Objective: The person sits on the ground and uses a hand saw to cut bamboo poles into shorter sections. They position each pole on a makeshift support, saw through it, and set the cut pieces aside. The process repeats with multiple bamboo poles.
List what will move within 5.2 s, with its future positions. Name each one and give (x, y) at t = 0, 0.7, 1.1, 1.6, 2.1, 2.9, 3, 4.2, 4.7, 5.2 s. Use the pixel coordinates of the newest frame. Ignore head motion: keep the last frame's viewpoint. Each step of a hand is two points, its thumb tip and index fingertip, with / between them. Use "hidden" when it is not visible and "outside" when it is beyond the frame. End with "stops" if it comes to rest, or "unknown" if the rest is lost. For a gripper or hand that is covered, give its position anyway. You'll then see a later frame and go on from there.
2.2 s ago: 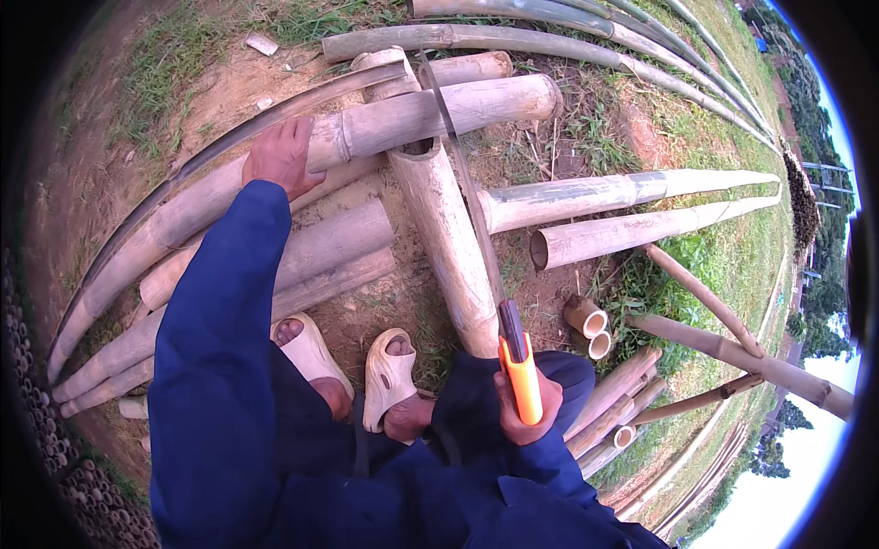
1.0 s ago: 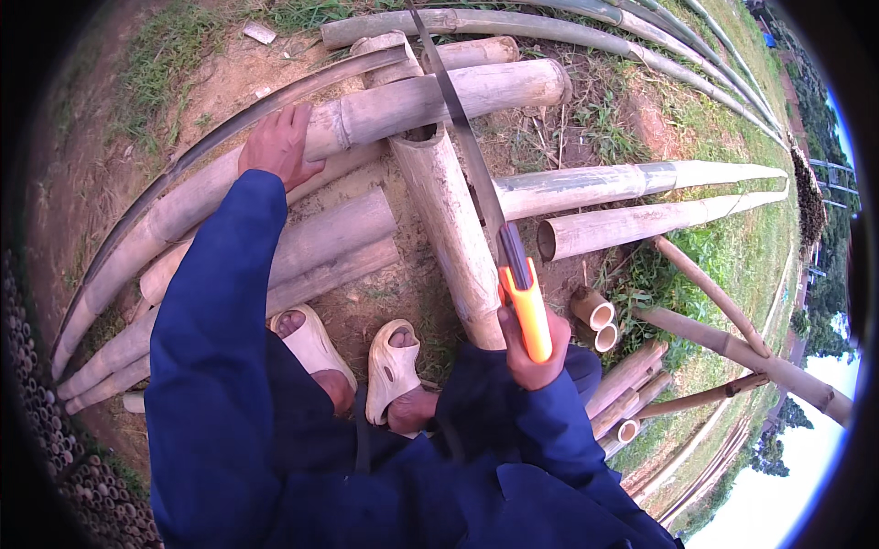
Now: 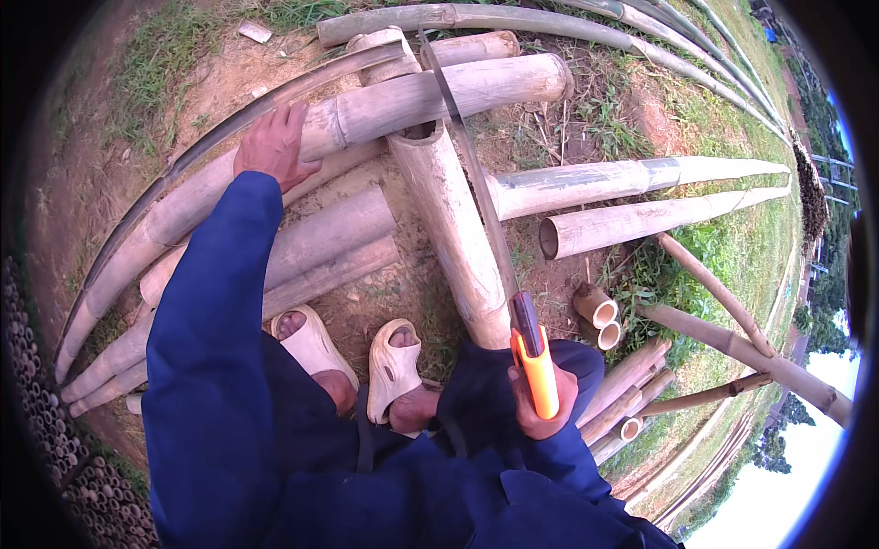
hand saw with orange handle: (518, 287) (484, 155) (505, 263) (493, 210) (476, 164) (477, 123) (473, 114) (469, 122) (463, 108) (468, 118)
right hand: (512, 359)/(517, 330) (490, 253)/(494, 238) (495, 332)/(500, 306) (490, 300)/(494, 283) (486, 267)/(490, 251) (480, 221)/(482, 214) (476, 219)/(479, 212) (470, 233)/(478, 213) (462, 212)/(469, 200) (473, 218)/(478, 208)

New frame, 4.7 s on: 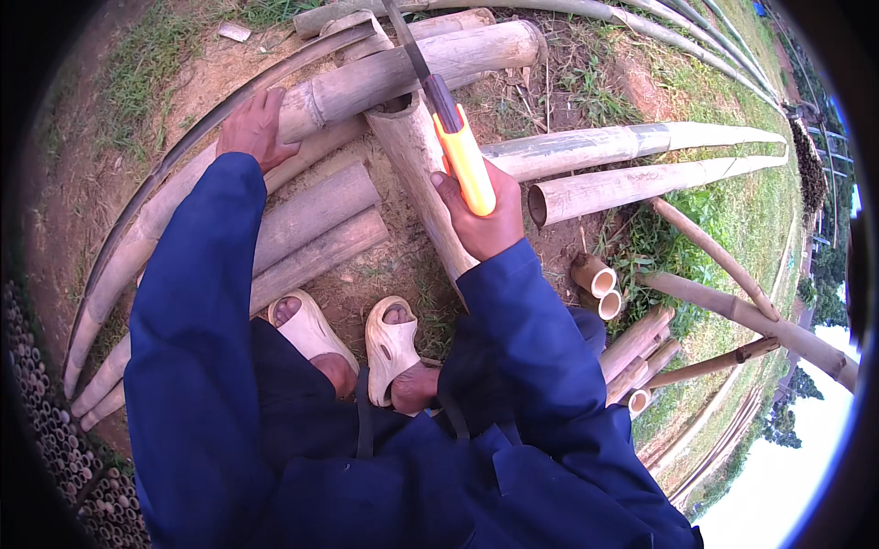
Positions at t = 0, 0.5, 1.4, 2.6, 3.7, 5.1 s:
hand saw with orange handle: (435, 85) (442, 94) (496, 215) (437, 76) (443, 93) (495, 237)
right hand: (443, 186)/(450, 174) (455, 192)/(459, 181) (494, 294)/(498, 271) (453, 179)/(456, 169) (454, 190)/(459, 181) (501, 316)/(506, 284)

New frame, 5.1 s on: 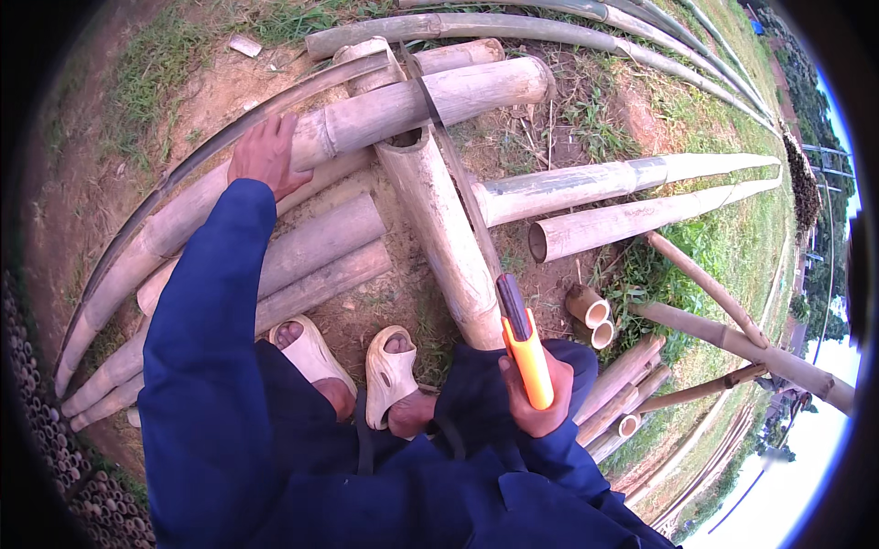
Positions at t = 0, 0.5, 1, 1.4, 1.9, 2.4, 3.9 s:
hand saw with orange handle: (500, 270) (505, 279) (501, 268) (453, 131) (449, 107) (455, 114) (468, 123)
right hand: (503, 345)/(508, 315) (504, 348)/(509, 319) (499, 336)/(503, 308) (464, 234)/(468, 222) (458, 201)/(462, 187) (461, 206)/(466, 194) (472, 212)/(476, 192)

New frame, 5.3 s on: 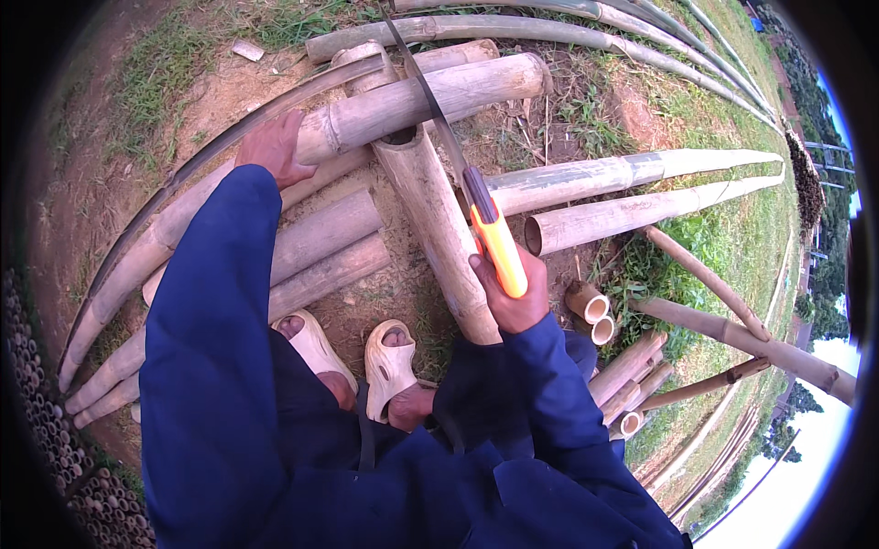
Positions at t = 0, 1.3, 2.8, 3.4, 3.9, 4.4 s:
hand saw with orange handle: (467, 169) (495, 218) (504, 251) (498, 245) (501, 240) (497, 234)
right hand: (475, 261)/(481, 244) (505, 295)/(507, 273) (513, 331)/(517, 301) (503, 312)/(507, 290) (505, 315)/(511, 284) (498, 310)/(502, 281)

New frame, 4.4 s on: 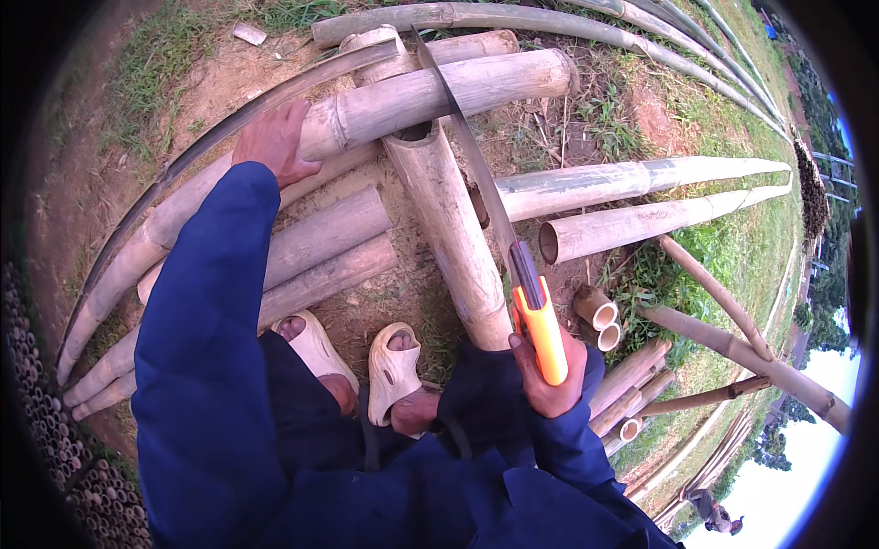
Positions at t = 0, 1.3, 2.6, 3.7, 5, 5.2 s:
hand saw with orange handle: (515, 242) (484, 156) (476, 173) (470, 121) (479, 130) (514, 258)
right hand: (512, 323)/(518, 293) (495, 251)/(497, 240) (480, 274)/(487, 249) (469, 209)/(481, 199) (485, 221)/(494, 206) (513, 330)/(519, 304)

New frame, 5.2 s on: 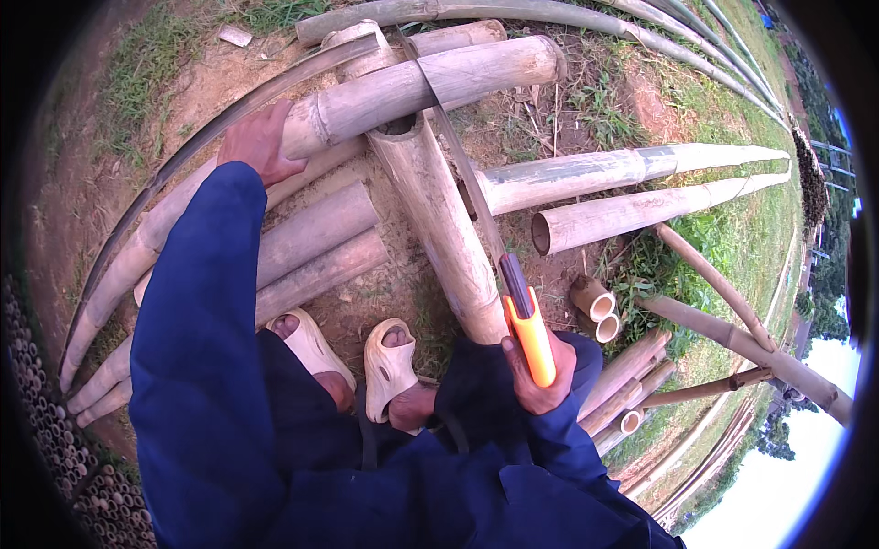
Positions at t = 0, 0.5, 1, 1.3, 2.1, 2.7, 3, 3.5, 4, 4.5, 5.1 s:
hand saw with orange handle: (505, 251) (497, 233) (473, 181) (463, 126) (459, 139) (479, 184) (471, 141) (499, 221) (515, 259) (517, 269) (516, 271)
right hand: (505, 325)/(511, 298) (499, 315)/(505, 296) (484, 279)/(491, 260) (482, 225)/(486, 217) (474, 239)/(481, 224) (489, 280)/(495, 266) (487, 232)/(491, 227) (507, 298)/(507, 288) (523, 335)/(524, 310) (519, 346)/(523, 319) (515, 347)/(518, 326)

